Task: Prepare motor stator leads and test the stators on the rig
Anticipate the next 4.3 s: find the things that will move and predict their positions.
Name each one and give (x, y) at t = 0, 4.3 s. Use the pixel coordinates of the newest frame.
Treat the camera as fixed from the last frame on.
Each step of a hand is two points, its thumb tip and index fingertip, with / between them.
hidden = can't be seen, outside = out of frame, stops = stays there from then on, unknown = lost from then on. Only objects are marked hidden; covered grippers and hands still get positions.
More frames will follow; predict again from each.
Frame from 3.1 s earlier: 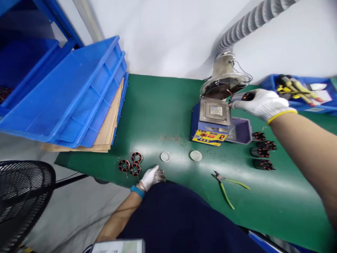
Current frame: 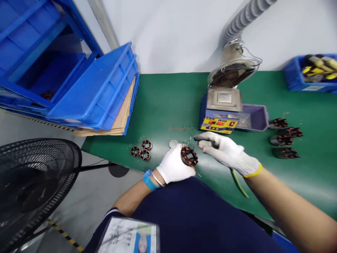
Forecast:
right hand: (199, 146)/(195, 139) (257, 100)/(241, 100)

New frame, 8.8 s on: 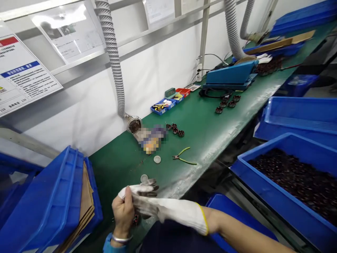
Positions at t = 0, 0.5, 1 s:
pair of white work gloves: (145, 197) (148, 181) (106, 185)
left hand: (132, 187)/(139, 191) (156, 195)/(154, 178) (115, 191)/(112, 186)

